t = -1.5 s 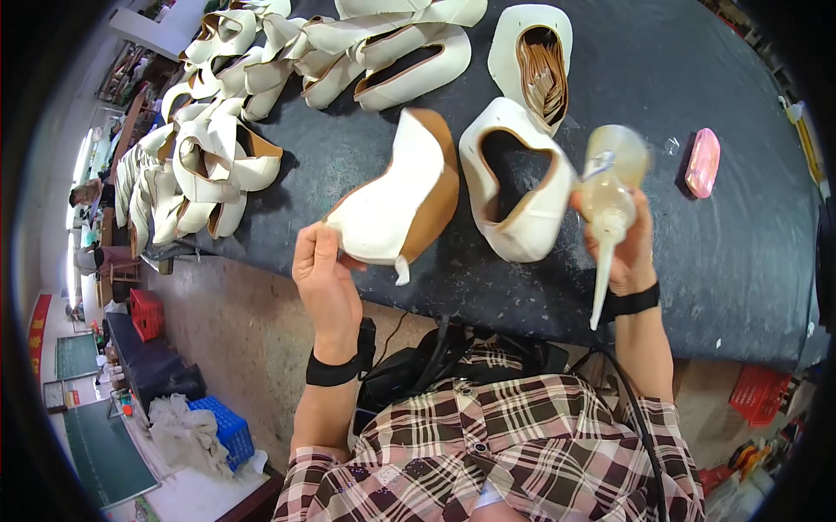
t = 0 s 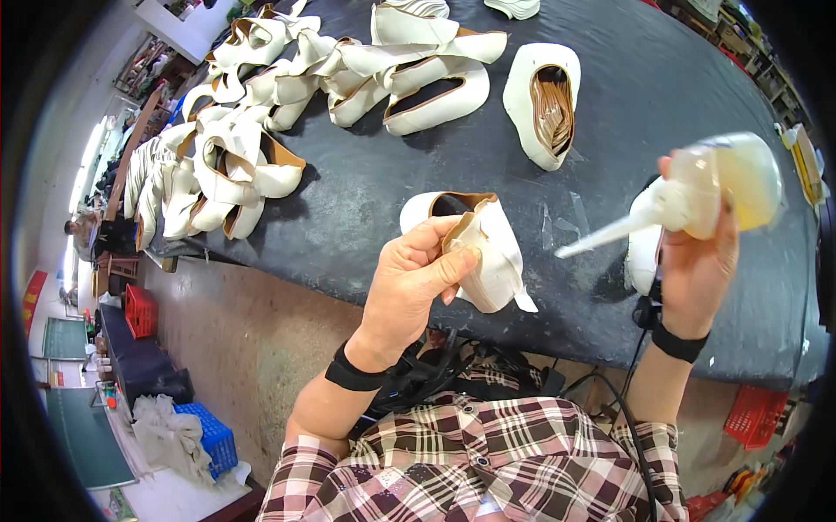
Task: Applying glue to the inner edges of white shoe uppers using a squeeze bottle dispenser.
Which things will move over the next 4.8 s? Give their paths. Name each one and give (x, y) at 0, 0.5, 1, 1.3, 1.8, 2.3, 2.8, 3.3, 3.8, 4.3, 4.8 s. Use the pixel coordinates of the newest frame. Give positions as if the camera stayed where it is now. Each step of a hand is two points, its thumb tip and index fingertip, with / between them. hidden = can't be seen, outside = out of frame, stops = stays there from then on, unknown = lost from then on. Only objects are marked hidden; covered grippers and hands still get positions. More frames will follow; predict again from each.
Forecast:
translucent glue squeeze bottle: (716, 189) (532, 210) (519, 216) (490, 228) (677, 170) (635, 156) (635, 152) (623, 156) (630, 155) (615, 159) (619, 164)
white shoe upper with tan lining: (473, 245) (457, 268) (435, 241) (421, 232) (438, 231) (449, 231) (453, 229) stops
left hand: (472, 251)/(478, 224) (469, 257)/(479, 242) (342, 270)/(368, 264) (382, 272)/(420, 243) (431, 271)/(431, 222) (444, 271)/(447, 222) (445, 266)/(448, 217) stops
right hand: (731, 201)/(703, 158) (562, 208)/(500, 197) (537, 210)/(494, 216) (506, 228)/(465, 237) (687, 180)/(667, 149) (645, 168)/(646, 139) (641, 162)/(638, 138) (633, 164)/(625, 141) (638, 165)/(628, 142) (625, 169)/(614, 148) (630, 170)/(616, 147)

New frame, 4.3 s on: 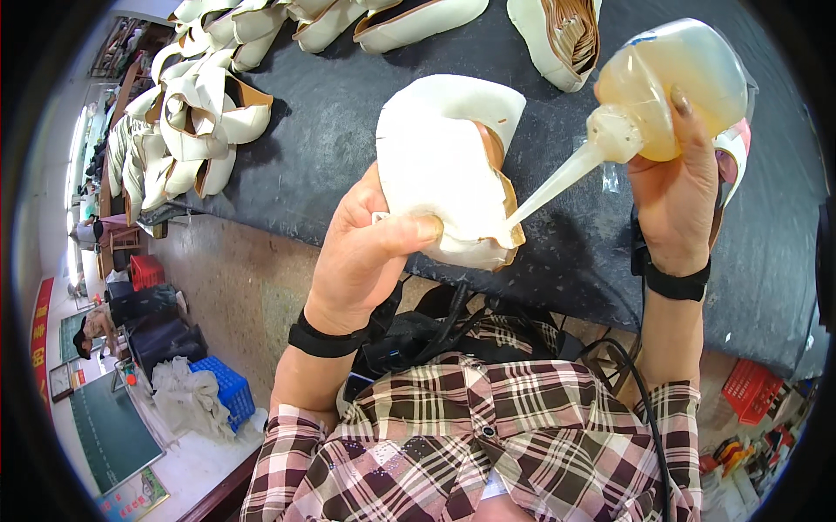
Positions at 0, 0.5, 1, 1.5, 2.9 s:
translucent glue squeeze bottle: (669, 91) (677, 99) (681, 94) (691, 92) (728, 247)
white shoe upper with tan lining: (448, 167) (450, 171) (454, 167) (468, 164) outside
left hand: (430, 225)/(437, 148) (434, 226)/(439, 150) (439, 219)/(445, 144) (445, 217)/(457, 144) outside
right hand: (685, 107)/(664, 77) (695, 112)/(670, 76) (706, 114)/(687, 82) (708, 110)/(687, 80) (740, 267)/(718, 228)

